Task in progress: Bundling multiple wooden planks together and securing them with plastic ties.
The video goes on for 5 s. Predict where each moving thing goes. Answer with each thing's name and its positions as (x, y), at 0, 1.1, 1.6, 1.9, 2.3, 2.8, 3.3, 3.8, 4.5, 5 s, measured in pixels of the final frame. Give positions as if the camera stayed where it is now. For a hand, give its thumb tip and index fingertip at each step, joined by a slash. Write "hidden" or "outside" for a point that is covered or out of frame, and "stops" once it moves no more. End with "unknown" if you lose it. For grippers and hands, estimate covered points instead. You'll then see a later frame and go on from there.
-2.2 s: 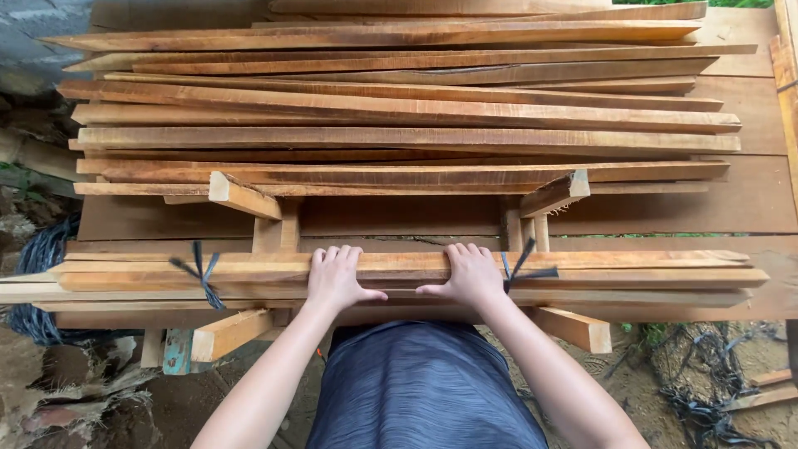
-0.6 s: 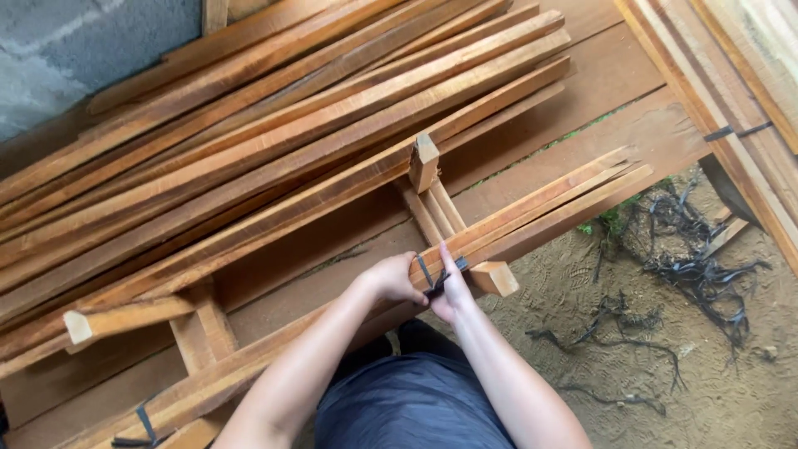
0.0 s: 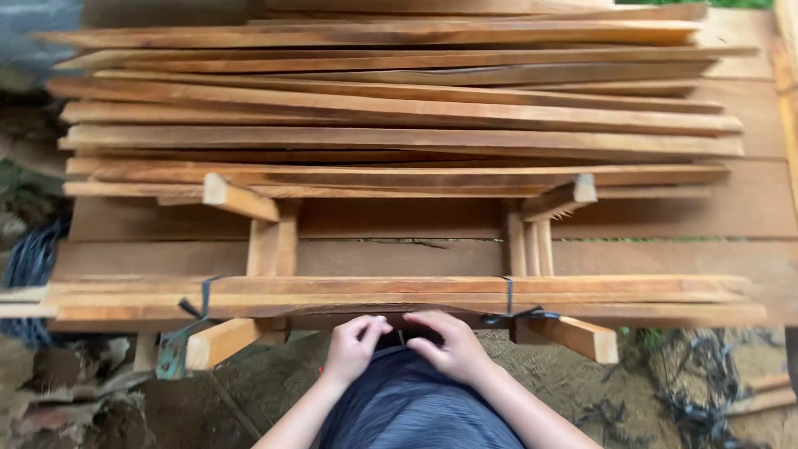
tied bundle of wooden planks: (387, 299) (355, 295) (361, 298) (358, 294) (360, 287) (361, 298) (389, 293) (386, 296) (380, 297) (389, 296)
left hand: (381, 323)/(389, 331) (264, 269)/(296, 291) (264, 274)/(295, 297) (262, 276)/(294, 294) (276, 286)/(303, 289) (290, 307)/(319, 318) (442, 330)/(437, 331) (517, 292)/(489, 273) (475, 323)/(487, 263) (485, 323)/(488, 281)
right hand: (419, 337)/(408, 317) (296, 300)/(328, 277) (385, 281)/(402, 278) (388, 297)/(404, 279) (389, 314)/(402, 260) (391, 329)/(405, 267) (474, 328)/(475, 324) (517, 299)/(506, 319) (545, 277)/(498, 294) (516, 302)/(508, 319)

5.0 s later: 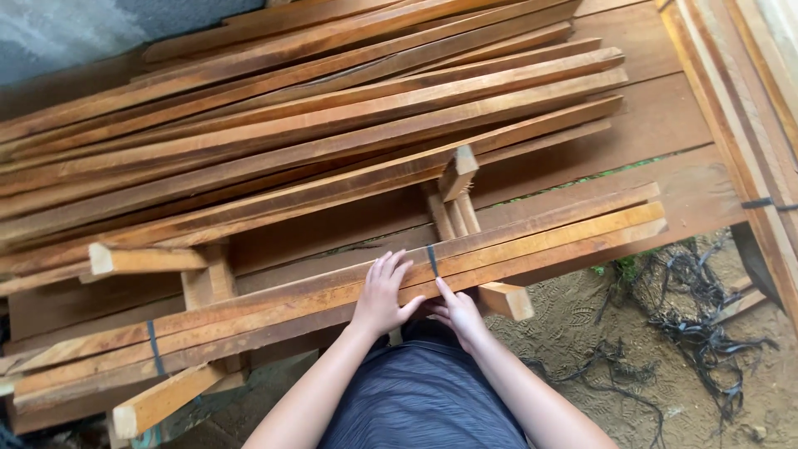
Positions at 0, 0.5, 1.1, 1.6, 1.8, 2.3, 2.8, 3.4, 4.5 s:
tied bundle of wooden planks: (318, 303) (296, 307) (290, 306) (292, 302) (299, 305) (305, 305) (302, 330) (309, 315) (317, 316)
left hand: (417, 303)/(409, 263) (224, 329)/(251, 341) (185, 321)/(239, 316) (201, 317)/(247, 315) (200, 322)/(245, 322) (218, 339)/(252, 324) (264, 371)/(301, 355) (404, 265)/(397, 258) (445, 303)/(435, 269)
right hand: (438, 275)/(444, 293) (255, 323)/(271, 283) (218, 329)/(266, 303) (229, 309)/(247, 283) (287, 287)/(300, 259) (330, 313)/(359, 279) (352, 336)/(355, 291) (432, 297)/(419, 311) (452, 252)/(437, 266)

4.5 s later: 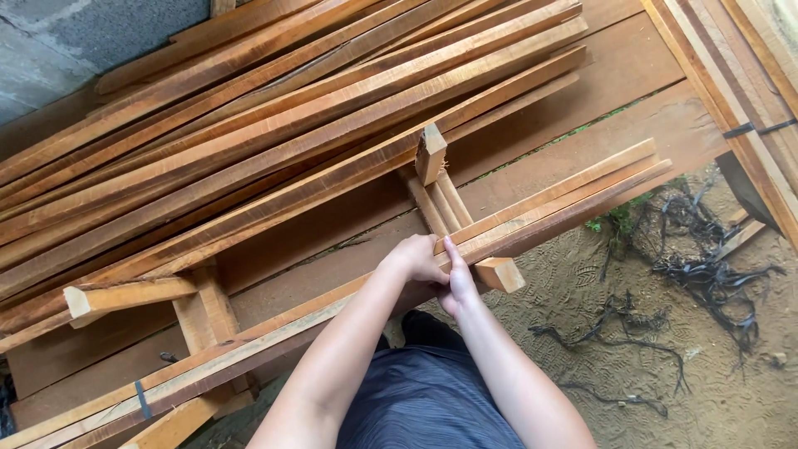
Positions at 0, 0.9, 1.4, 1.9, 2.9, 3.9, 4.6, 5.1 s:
tied bundle of wooden planks: (324, 319) (312, 328) (288, 336) (287, 341) (301, 325) (308, 322) (279, 341) (266, 354)
left hand: (450, 286)/(435, 253) (284, 357)/(311, 358) (220, 344)/(265, 337) (222, 346)/(256, 350) (345, 331)/(352, 333) (396, 307)/(383, 250) (229, 386)/(265, 376) (169, 402)/(224, 366)
right hand: (449, 233)/(436, 250) (316, 339)/(322, 297) (294, 353)/(315, 328) (307, 329)/(328, 309) (349, 312)/(347, 309) (432, 244)/(431, 260) (269, 343)/(279, 314) (231, 367)/(269, 339)

